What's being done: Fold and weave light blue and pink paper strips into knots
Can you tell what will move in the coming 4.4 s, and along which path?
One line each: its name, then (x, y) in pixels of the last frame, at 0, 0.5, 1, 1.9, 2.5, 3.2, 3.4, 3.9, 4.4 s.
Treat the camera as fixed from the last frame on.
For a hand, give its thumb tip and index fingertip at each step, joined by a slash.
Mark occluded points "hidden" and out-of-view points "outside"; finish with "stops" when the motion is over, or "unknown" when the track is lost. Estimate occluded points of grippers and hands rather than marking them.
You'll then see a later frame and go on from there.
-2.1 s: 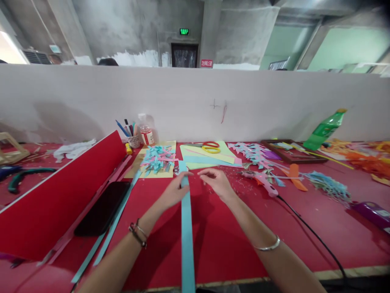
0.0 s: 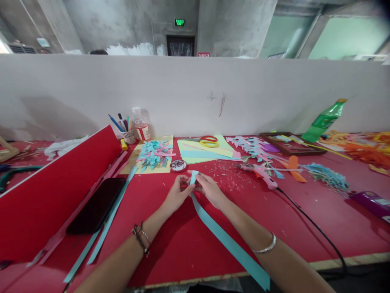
light blue paper strip: (218, 233) (214, 233) (214, 233) (195, 237) (193, 235) (189, 233) (189, 232) (187, 228) (190, 225)
light blue paper strip: hidden hidden hidden hidden (184, 201) (185, 210) (184, 210) (184, 214) (186, 214)
left hand: (195, 184)/(191, 182) (191, 182)/(191, 181) (193, 183)/(192, 189) (187, 178)/(187, 189) (189, 180)/(191, 191) (190, 179)/(192, 190) (186, 177)/(189, 188) (188, 178)/(190, 191) (190, 180)/(190, 192)
right hand: (196, 175)/(189, 171) (198, 173)/(196, 179) (190, 184)/(193, 191) (191, 183)/(193, 189) (190, 179)/(194, 190) stops

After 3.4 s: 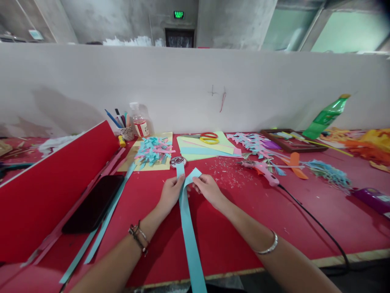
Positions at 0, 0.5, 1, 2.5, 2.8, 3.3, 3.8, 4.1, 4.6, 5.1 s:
light blue paper strip: (190, 230) (188, 226) (190, 223) (194, 212) (191, 196) (190, 192) (189, 183) (191, 178) (193, 171) (195, 172)
light blue paper strip: (184, 208) (184, 212) (186, 212) (187, 210) (186, 196) (184, 191) (182, 185) (182, 174) (181, 169) (181, 167)

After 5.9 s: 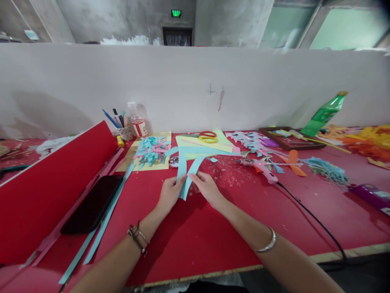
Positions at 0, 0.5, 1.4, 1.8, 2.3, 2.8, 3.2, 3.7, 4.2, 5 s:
light blue paper strip: (197, 164) (192, 167) (193, 165) (193, 163) (197, 157) (191, 186) (191, 186) (193, 181) (191, 186) (205, 218)
light blue paper strip: (182, 161) (181, 159) (176, 161) (180, 163) (171, 165) (178, 167) (199, 178) (209, 147) (193, 156) (194, 156)
left hand: (187, 175)/(187, 187) (184, 174)/(184, 185) (184, 174)/(179, 188) (187, 176)/(186, 190) (179, 170)/(179, 184) (186, 176)/(186, 182) (202, 202)/(202, 201) (192, 193)/(193, 183) (189, 195)/(197, 185) (191, 224)/(193, 224)
right hand: (190, 175)/(194, 184) (189, 178)/(193, 186) (188, 177)/(193, 191) (188, 176)/(191, 189) (189, 176)/(195, 189) (196, 183)/(201, 203) (199, 171)/(199, 175) (207, 140)/(204, 140) (200, 158)/(198, 151) (209, 223)/(203, 220)

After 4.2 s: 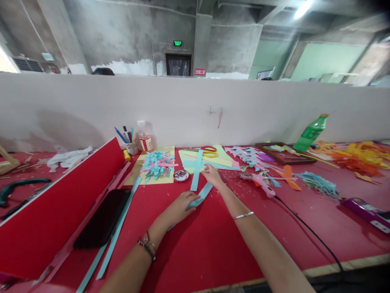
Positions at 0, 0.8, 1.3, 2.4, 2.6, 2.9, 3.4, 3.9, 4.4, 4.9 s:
light blue paper strip: (198, 199) (212, 231) (214, 242) (203, 239) (203, 240) (212, 239) (210, 238) stops
left hand: (195, 209)/(202, 199) (198, 238)/(200, 237) (196, 246)/(197, 246) (179, 244)/(180, 244) (175, 246)/(179, 242) (175, 248)/(174, 248) (176, 243)/(171, 248) (169, 247)/(169, 246) (177, 251)/(174, 254) (175, 245)/(169, 250)
right hand: (203, 173)/(201, 166) (216, 237)/(210, 234) (210, 244)/(205, 245) (207, 240)/(210, 241) (206, 241)/(208, 242) (191, 245)/(194, 247) (190, 245)/(194, 245) (190, 245)/(196, 243) (189, 248)/(191, 249) (189, 243)/(195, 244)

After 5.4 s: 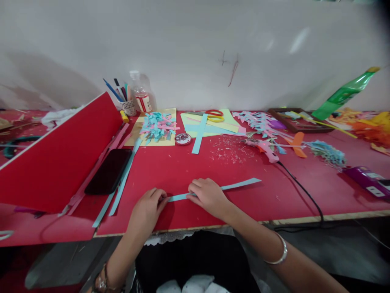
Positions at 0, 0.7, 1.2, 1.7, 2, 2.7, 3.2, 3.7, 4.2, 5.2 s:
left hand: (167, 198)/(166, 201) (201, 222)/(198, 198) (206, 222)/(199, 194) (205, 221)/(199, 194) (204, 221)/(199, 194) (204, 220)/(198, 193) (195, 202)/(196, 192) (195, 193)/(197, 190) (202, 189)/(197, 188) (170, 190)/(167, 192)
right hand: (188, 196)/(193, 195) (209, 191)/(211, 192) (208, 189)/(213, 190) (227, 187)/(230, 188) (236, 184)/(239, 186) (251, 181)/(254, 184) (253, 181)/(248, 172) (212, 189)/(210, 188) (211, 187)/(213, 187) (237, 183)/(239, 185)

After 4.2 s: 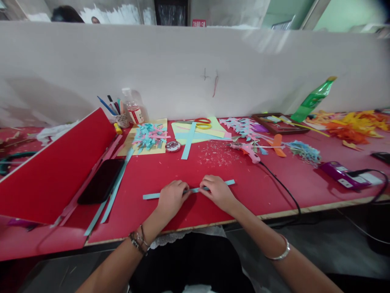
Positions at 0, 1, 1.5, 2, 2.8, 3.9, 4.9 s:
left hand: (190, 192)/(187, 191) (161, 195)/(158, 198) (155, 196)/(152, 198) (169, 206)/(176, 193) (168, 220)/(167, 195) (195, 196)/(193, 196) (166, 197)/(166, 197)
right hand: (199, 189)/(201, 190) (222, 184)/(225, 186) (221, 183)/(225, 186) (221, 184)/(225, 186) (226, 184)/(228, 186) (210, 194)/(210, 192) (221, 189)/(224, 189)

